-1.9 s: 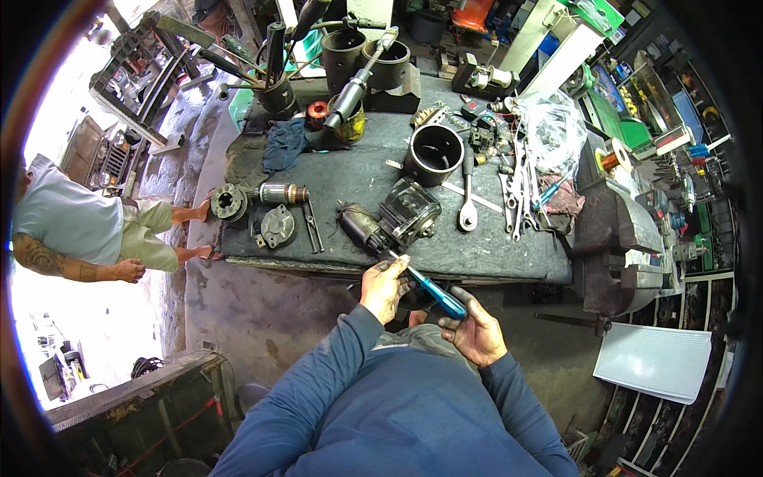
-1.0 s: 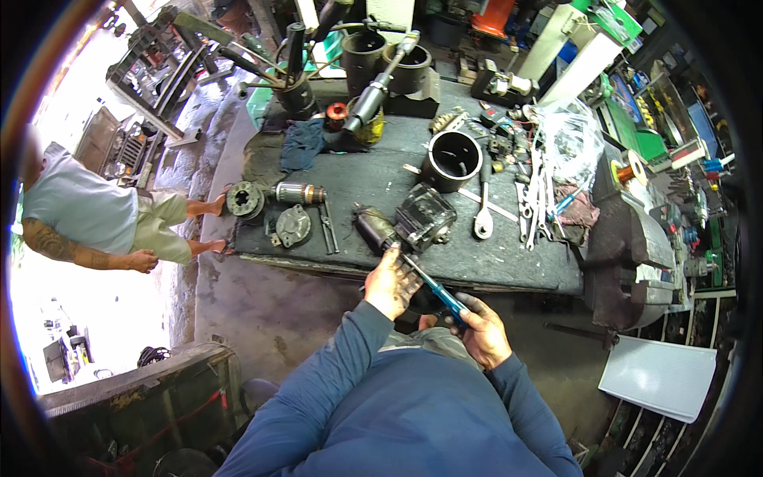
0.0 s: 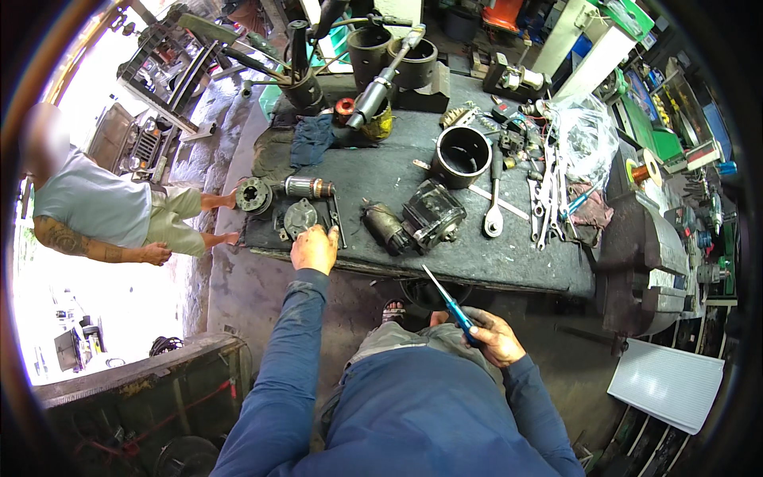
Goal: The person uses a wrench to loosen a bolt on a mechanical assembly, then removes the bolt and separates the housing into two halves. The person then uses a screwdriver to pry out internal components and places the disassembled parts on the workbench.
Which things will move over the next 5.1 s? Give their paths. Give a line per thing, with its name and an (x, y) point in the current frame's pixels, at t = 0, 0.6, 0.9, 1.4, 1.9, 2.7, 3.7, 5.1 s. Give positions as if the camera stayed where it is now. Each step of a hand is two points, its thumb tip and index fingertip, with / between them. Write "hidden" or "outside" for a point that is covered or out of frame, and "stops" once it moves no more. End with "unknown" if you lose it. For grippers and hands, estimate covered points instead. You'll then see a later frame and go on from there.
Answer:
blue-handled screwdriver: (453, 308) (438, 288) (438, 287) (434, 290) (435, 292) (450, 279) stops
left hand: (334, 227)/(318, 235) (403, 258)/(393, 211) (403, 257)/(393, 211) (395, 257)/(391, 213) (434, 207)/(435, 183) (439, 197)/(440, 178) (431, 258)/(429, 267) (418, 248)/(420, 253)
right hand: (471, 330)/(462, 311) (451, 306)/(447, 298) (453, 304)/(447, 297) (442, 307)/(437, 302) (433, 318)/(437, 320) (462, 301)/(469, 294) (458, 298)/(451, 292) (461, 303)/(460, 292)

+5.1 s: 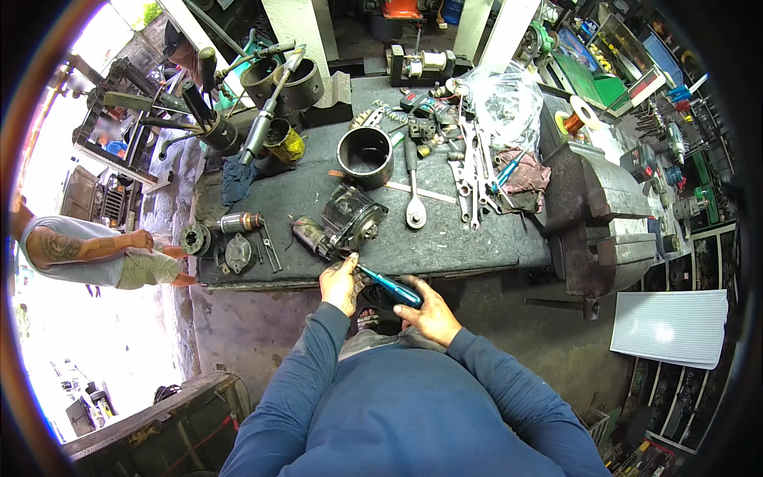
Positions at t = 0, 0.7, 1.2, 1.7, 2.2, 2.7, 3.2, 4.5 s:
blue-handled screwdriver: (385, 283) (382, 284) (382, 282) (378, 288) (380, 288) (375, 288) (445, 268) (420, 197)
left hand: (351, 255)/(355, 259) (355, 253)/(359, 259) (359, 254)/(362, 258) (362, 254)/(365, 258) (374, 262)/(376, 267) (364, 262)/(366, 260) (352, 253)/(347, 251) (273, 258)/(260, 260)
right hand: (401, 300)/(400, 289) (406, 295)/(404, 286) (412, 293)/(406, 285) (416, 294)/(405, 295) (417, 295)/(404, 298) (414, 298)/(408, 295) (479, 285)/(479, 275) (470, 254)/(473, 249)

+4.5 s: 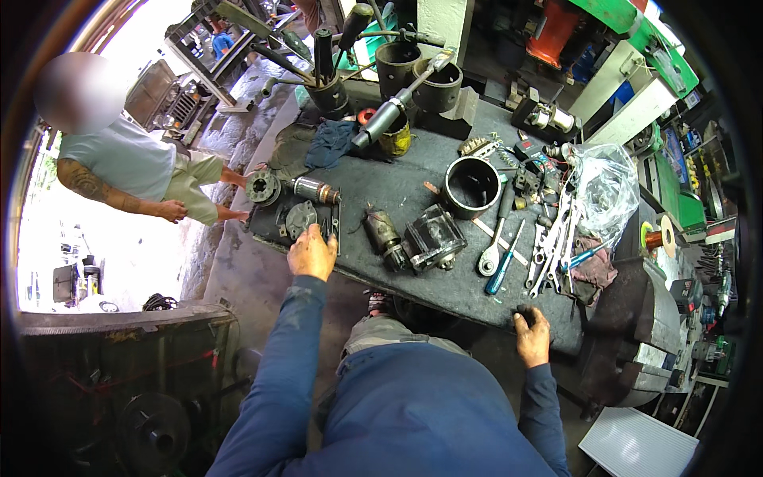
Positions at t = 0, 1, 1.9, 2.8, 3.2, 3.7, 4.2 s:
cylindrical starter solenoid: (381, 231) (383, 214) (354, 219) (381, 232) (374, 224) (355, 219) (354, 214)
left hand: (333, 237)/(319, 233) (393, 211)/(378, 197) (341, 202)/(365, 208) (377, 230)/(378, 207) (377, 227)/(368, 200) (360, 225)/(343, 197) (354, 210)/(341, 191)
right hand: (515, 316)/(519, 312) (431, 284)/(448, 229) (428, 282)/(448, 227) (382, 292)/(407, 228) (387, 288)/(418, 226) (443, 275)/(471, 241) (459, 287)/(483, 262)

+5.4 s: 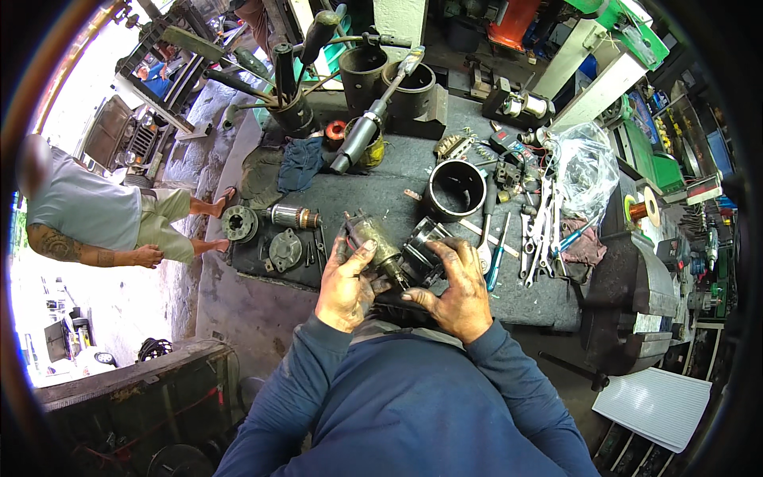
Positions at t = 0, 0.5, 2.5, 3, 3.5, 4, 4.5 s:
cylindrical starter solenoid: (374, 246) (371, 246) (354, 206) stops
dark starter motor housing: (429, 253) (427, 253) (443, 266) (455, 278) (464, 273) (443, 259) (449, 166)
left hand: (368, 245)/(363, 225) (365, 244)/(359, 224) (368, 213)/(345, 182) (417, 320)/(404, 278) (440, 320)/(429, 287) (433, 304)/(415, 276) (445, 211)/(425, 181)
right hand: (406, 298)/(430, 241) (406, 301)/(432, 245) (441, 293)/(473, 252) (460, 313)/(488, 268) (461, 312)/(485, 264) (442, 300)/(462, 260) (498, 248)/(525, 209)

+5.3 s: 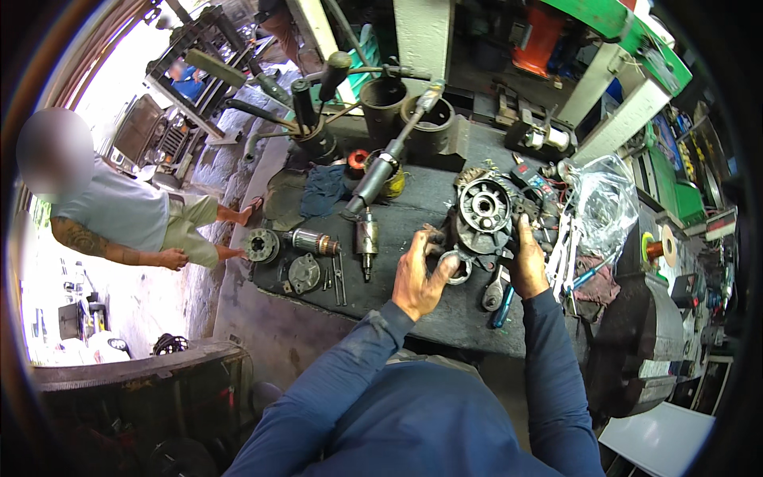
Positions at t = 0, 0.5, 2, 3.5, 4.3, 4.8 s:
blue-handled screwdriver: (504, 303) (504, 303) (504, 303) (504, 303) (504, 303) (519, 288)
dark starter motor housing: (482, 223) (491, 230) (426, 292) (416, 285) stops
hollow dark steel cylinder: (467, 236) (467, 237) (434, 306) stops
left hand: (455, 256)/(440, 237) (451, 206)/(469, 208) (439, 339)/(392, 272) (376, 304)/(395, 258) (373, 303)/(398, 263) (384, 319)/(374, 256)
right hand: (522, 218)/(504, 220) (507, 224)/(491, 218) (518, 331)/(522, 322) (506, 333)/(513, 324) (573, 285)/(572, 278) (496, 315)/(519, 301)

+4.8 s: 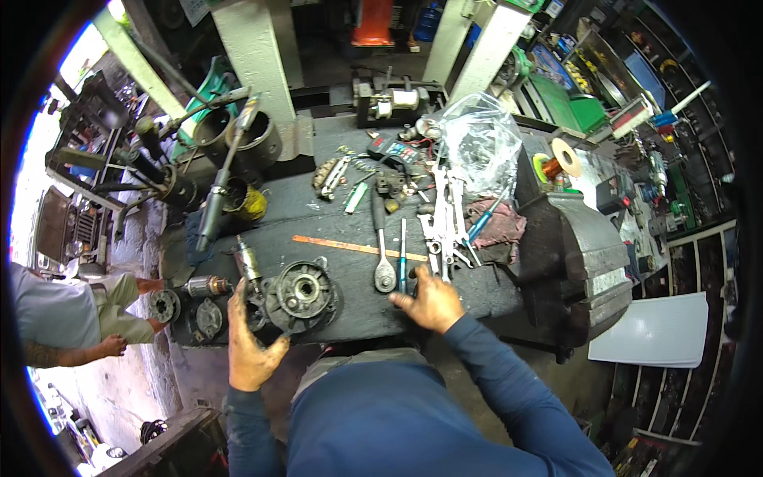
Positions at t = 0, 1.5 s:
blue-handled screwdriver: (403, 260) (281, 341)
dark starter motor housing: (299, 297) (321, 284)
left hand: (280, 337)/(244, 282) (327, 310)/(306, 286)
right hand: (399, 294)/(421, 271) (345, 318)/(304, 299)

